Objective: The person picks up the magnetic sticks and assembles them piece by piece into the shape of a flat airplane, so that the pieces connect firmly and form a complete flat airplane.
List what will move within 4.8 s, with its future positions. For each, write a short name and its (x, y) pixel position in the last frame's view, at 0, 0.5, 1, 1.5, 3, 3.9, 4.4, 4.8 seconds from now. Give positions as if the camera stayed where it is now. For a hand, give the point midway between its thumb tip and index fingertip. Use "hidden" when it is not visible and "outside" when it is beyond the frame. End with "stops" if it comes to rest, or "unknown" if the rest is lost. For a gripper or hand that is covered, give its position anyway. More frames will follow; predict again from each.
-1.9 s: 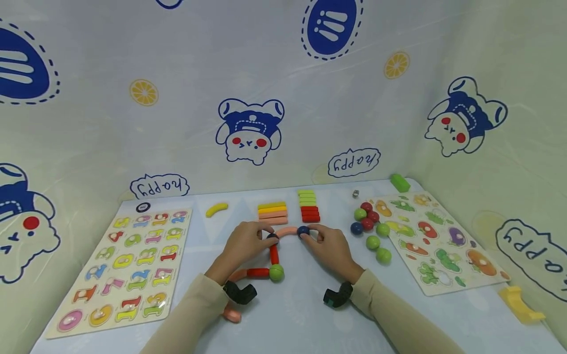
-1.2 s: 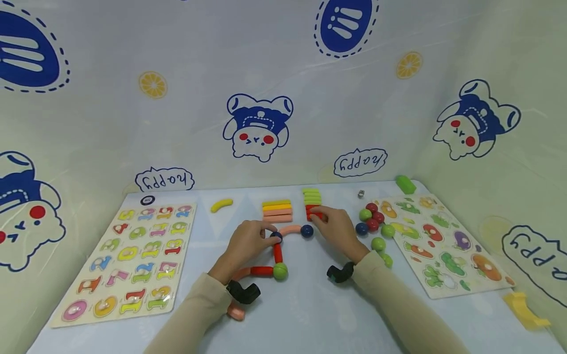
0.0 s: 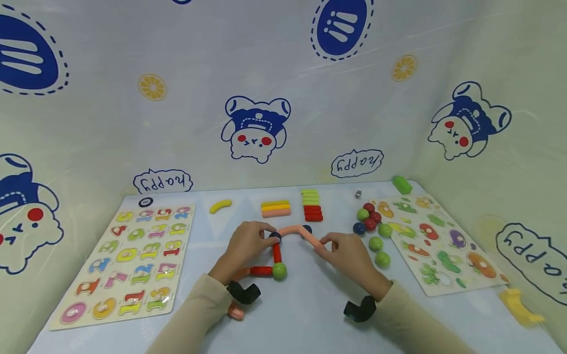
straight pink magnetic stick: (313, 240) (317, 256) (321, 254) (321, 250) (311, 250) stops
left hand: (276, 239) (294, 228) (308, 229) stops
right hand: (314, 248) (322, 267) (323, 267) (323, 264) (312, 261) (369, 259) (383, 262) (368, 263)

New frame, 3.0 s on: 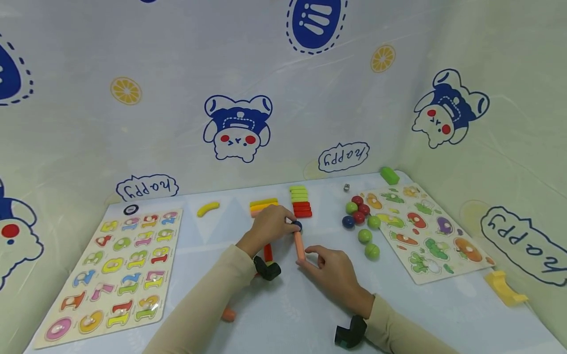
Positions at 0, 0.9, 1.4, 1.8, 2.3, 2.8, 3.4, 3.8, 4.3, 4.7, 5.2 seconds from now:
green magnetic ball: (372, 252) (371, 252) (372, 251) (358, 253) (311, 270) stops
left hand: (297, 227) (296, 228) (296, 228) (296, 228) (296, 228) (286, 235) (272, 272) stops
right hand: (300, 258) (357, 253) (372, 254) (356, 257) (309, 275) (306, 274) (305, 271) (304, 271) (316, 243) (305, 218) (311, 222)

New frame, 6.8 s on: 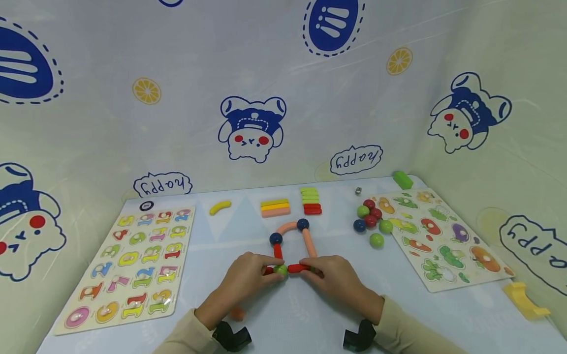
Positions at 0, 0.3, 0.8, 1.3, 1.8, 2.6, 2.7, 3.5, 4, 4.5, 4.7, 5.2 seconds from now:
left hand: (282, 274) (282, 273) (248, 301) (244, 319) stops
right hand: (298, 271) (297, 272) (301, 270) (301, 270) (301, 269) (301, 268) (300, 266) (268, 205) (265, 198) (311, 214) stops

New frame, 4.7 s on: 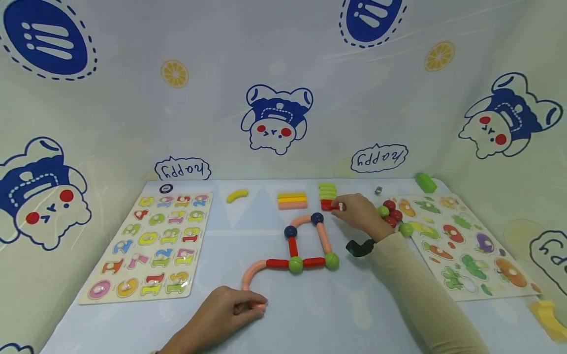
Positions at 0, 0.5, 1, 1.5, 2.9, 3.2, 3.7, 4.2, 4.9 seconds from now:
short red magnetic stick: (327, 207) (328, 207) (330, 209) (317, 235) (279, 309) stops
green magnetic ball: (397, 243) (397, 243) (397, 243) (397, 243) (397, 243) (397, 243) (397, 243) (396, 243) (370, 252)
right hand: (331, 212) (330, 211) (334, 213) (319, 243) (287, 307) (326, 278) (398, 244) (397, 244) (370, 255)

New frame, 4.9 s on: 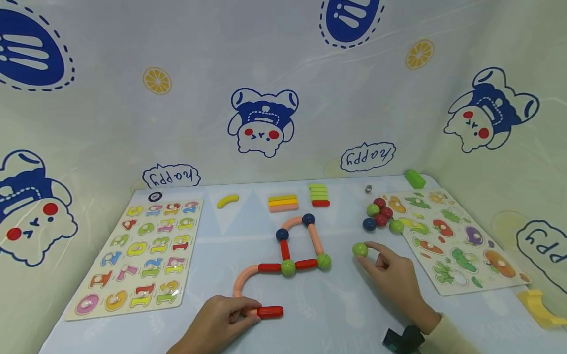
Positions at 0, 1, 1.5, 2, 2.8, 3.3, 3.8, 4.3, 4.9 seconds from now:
short red magnetic stick: (321, 204) (321, 204) (321, 204) (321, 204) (321, 204) (321, 204) (321, 204) (321, 204) (327, 214)
green magnetic ball: (360, 251) (292, 311) stops
left hand: (260, 316) (260, 315) (259, 275) (264, 272) (272, 314) (273, 320) (280, 319) (289, 317) (289, 318)
right hand: (361, 253) (290, 313) (291, 277) (286, 270) (339, 242) (371, 226) (369, 225) (332, 209) (330, 219)

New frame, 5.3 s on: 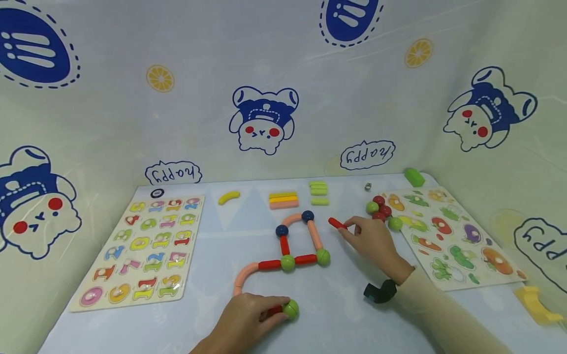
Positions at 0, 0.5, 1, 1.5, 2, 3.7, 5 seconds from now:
short red magnetic stick: (337, 224) (317, 312) (305, 326) (292, 335) stops
dark blue magnetic ball: hidden (397, 253) (397, 253) (397, 253) (397, 253) hidden (298, 346)
right hand: (340, 233) (321, 315) (308, 337) (292, 350) (335, 313) unknown

